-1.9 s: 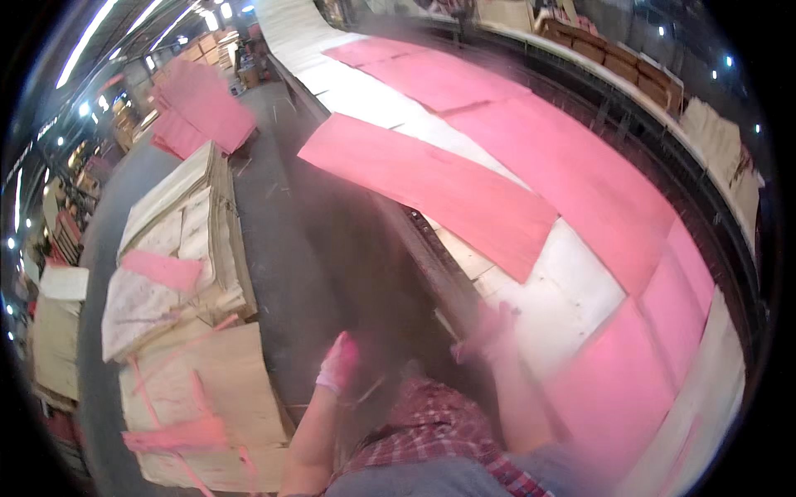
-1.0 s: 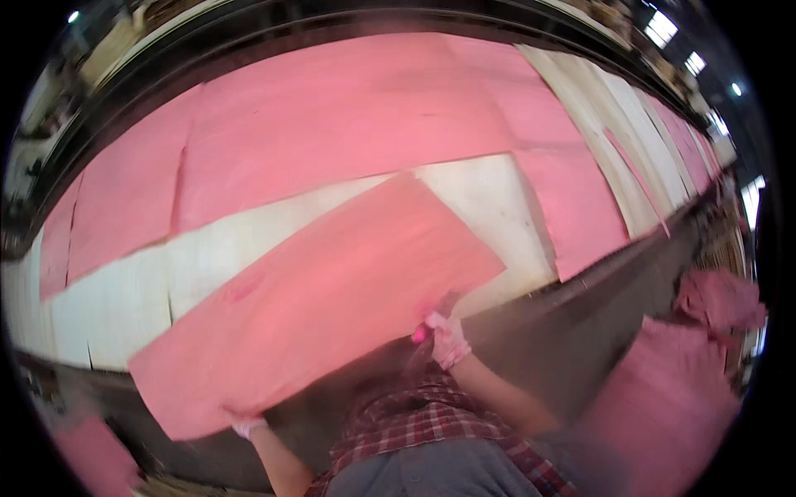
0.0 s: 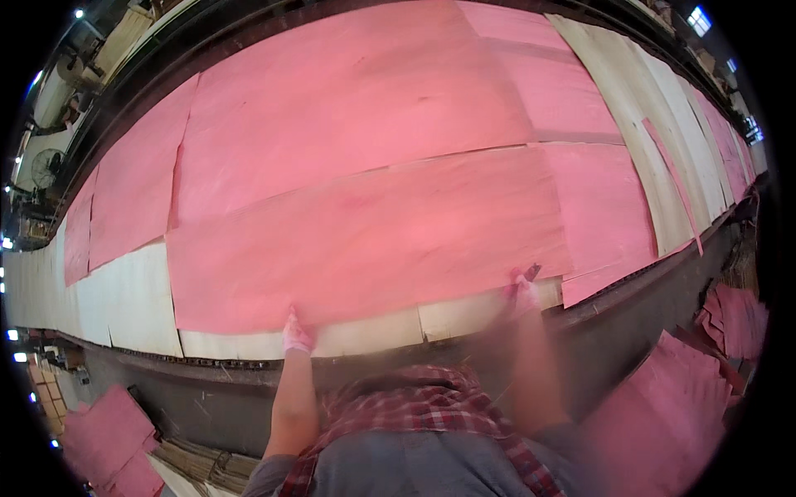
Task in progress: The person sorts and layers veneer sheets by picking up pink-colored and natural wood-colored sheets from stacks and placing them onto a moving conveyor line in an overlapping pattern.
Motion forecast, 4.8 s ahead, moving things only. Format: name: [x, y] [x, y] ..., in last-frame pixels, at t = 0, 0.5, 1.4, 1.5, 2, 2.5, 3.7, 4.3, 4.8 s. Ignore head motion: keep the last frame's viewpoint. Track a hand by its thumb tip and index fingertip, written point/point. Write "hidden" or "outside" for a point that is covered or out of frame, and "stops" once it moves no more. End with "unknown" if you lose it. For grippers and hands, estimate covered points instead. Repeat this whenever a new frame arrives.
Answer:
medium-width pink veneer sheet: [367, 242] [368, 238] [353, 233] [354, 228] [244, 212] stops
dark veneer knife: [525, 281] [516, 274] [495, 245] [441, 242] [402, 254] hidden [630, 420] [692, 416] [719, 410]
left hand: [292, 310]/[298, 305] [288, 296]/[299, 292] [368, 294]/[351, 287] [363, 280]/[352, 275] [414, 417]/[421, 412] [528, 447]/[534, 439] [646, 336]/[633, 327] [682, 309]/[674, 302] [710, 296]/[705, 297]
right hand: [516, 274]/[513, 278] [516, 263]/[511, 264] [511, 220]/[502, 208] [435, 224]/[431, 216] [404, 263]/[385, 252] [366, 361]/[360, 356] [633, 425]/[629, 423] [708, 387]/[708, 391] [721, 411]/[718, 416]

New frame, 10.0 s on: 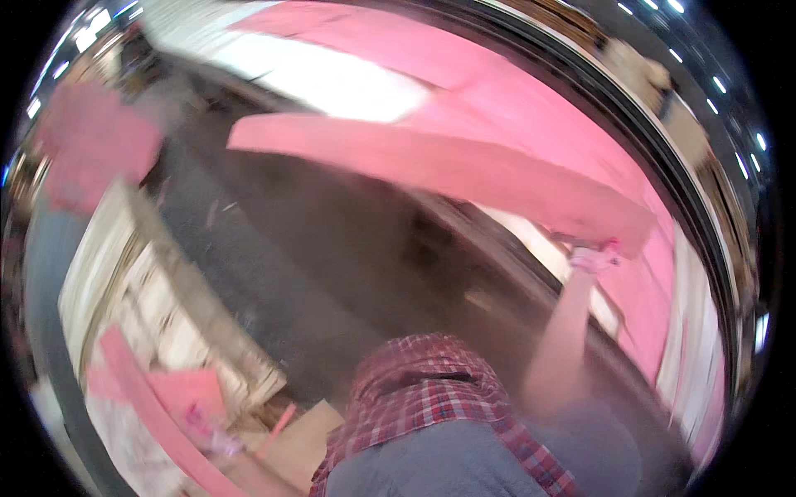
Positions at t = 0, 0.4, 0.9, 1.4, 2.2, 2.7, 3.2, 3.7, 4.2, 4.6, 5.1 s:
dark veneer knife: [582, 244] [571, 307] [551, 372] [567, 374] [580, 368] [578, 366] [582, 364] [509, 338] [371, 282] [215, 270] [111, 242]
long pink veneer piece: [448, 168] [490, 290] [473, 291] [461, 277] [473, 282] [464, 268] [457, 256] [389, 174] stops
long pink veneer offcut: [162, 420] hidden hidden hidden hidden hidden [162, 451] stops
left hand: [192, 394]/[189, 389] [413, 227]/[417, 228] [434, 232]/[433, 229] [449, 240]/[444, 237] [444, 245]/[437, 242] [457, 245]/[446, 253] [475, 228]/[458, 217] [461, 201]/[451, 210] [257, 374]/[281, 379] [198, 370]/[212, 363] [111, 295]/[118, 295]
right hand: [615, 243]/[608, 231] [585, 363]/[577, 355] [582, 357]/[576, 355] [584, 352]/[578, 353] [599, 357]/[589, 355] [587, 350]/[581, 352] [589, 349]/[581, 351] [602, 296]/[591, 303] [337, 253]/[342, 276] [189, 269]/[203, 284] [101, 245]/[108, 247]

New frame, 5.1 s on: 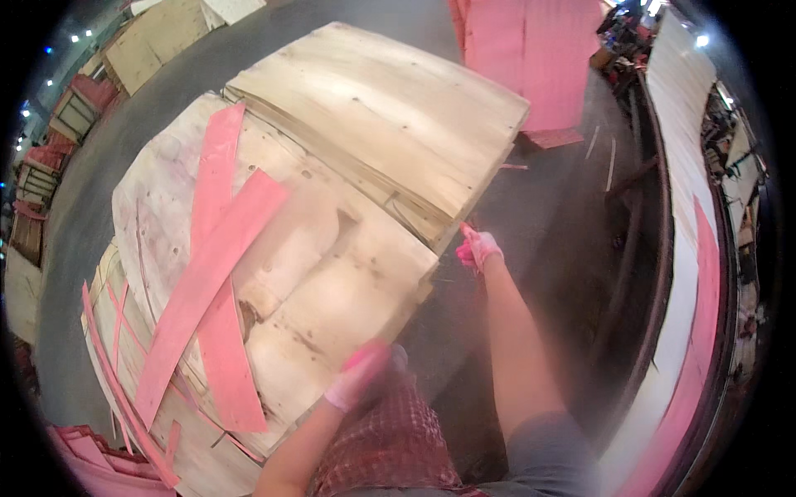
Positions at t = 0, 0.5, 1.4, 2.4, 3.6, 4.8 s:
dark veneer knife: [474, 255] [456, 186] [465, 354] outside hidden hidden
large natural wood veneer sheet: [386, 114] [387, 114] [332, 252] hidden hidden hidden
left hand: [380, 356]/[384, 344] [405, 168]/[401, 171] [325, 453]/[335, 421] unknown
right hand: [467, 229]/[464, 238] [449, 189]/[454, 201] [473, 331]/[466, 335] outside unknown

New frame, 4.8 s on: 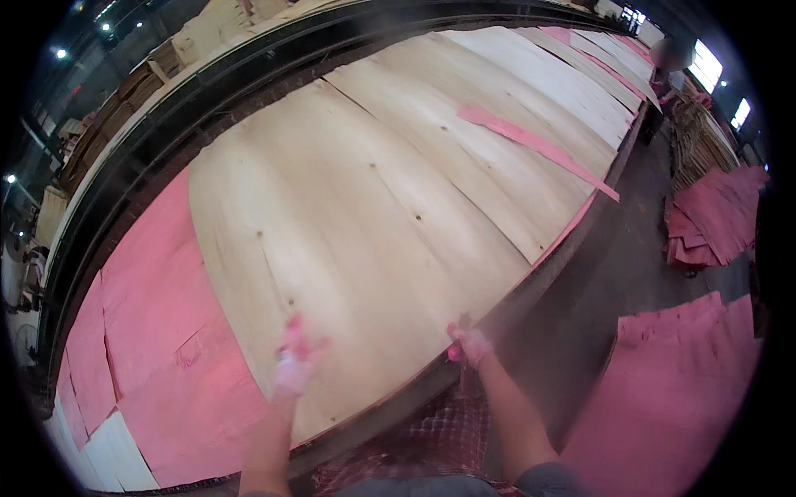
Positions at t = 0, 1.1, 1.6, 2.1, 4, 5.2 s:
dark veneer knife: [465, 354] [608, 197] [588, 359] outside [484, 460] hidden
large natural wood veneer sheet: [342, 248] [387, 171] stops
narrow pink veneer strip: [539, 147] [551, 144] [602, 178] outside hidden hidden
left hand: [324, 342]/[299, 319] [415, 304]/[395, 294] [488, 256]/[475, 242] [581, 323]/[574, 310] [622, 485]/[613, 494] unknown
right hand: [450, 329]/[450, 336] [610, 201]/[617, 193] [604, 265]/[609, 267] outside [488, 466]/[487, 466] unknown

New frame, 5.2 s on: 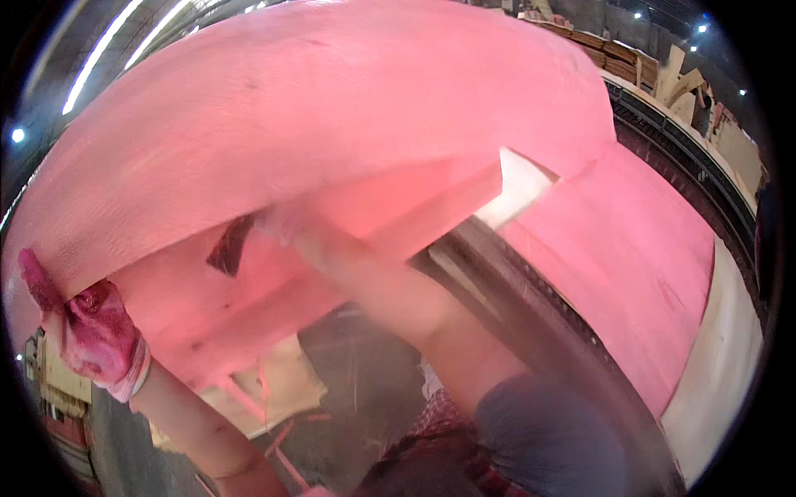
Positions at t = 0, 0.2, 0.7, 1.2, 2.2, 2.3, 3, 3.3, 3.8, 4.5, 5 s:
dark veneer knife: [233, 244] hidden hidden hidden hidden hidden hidden hidden [466, 237] [479, 249] [393, 165]
wide pink veneer sheet: [323, 143] [350, 109] [417, 117] [443, 180] [485, 183] [486, 185] [450, 186] [448, 184] [457, 196] [442, 212] [452, 180]
left hand: [51, 303]/[37, 255] [158, 103]/[159, 82] [303, 79]/[311, 73] [362, 193]/[354, 202] [401, 156]/[409, 171] [403, 160]/[411, 175] [414, 174]/[414, 179] [416, 178]/[418, 189] [381, 201]/[380, 213] [351, 204]/[359, 215] [379, 124]/[385, 130]
right hand: [276, 160]/[264, 165] [375, 132]/[366, 136] [488, 281]/[482, 281] [434, 416]/[434, 416] [515, 265]/[517, 269] [517, 272]/[519, 276] [513, 306]/[518, 311] [508, 287]/[524, 296] [459, 225]/[462, 231] [467, 237]/[472, 239] [402, 164]/[402, 172]

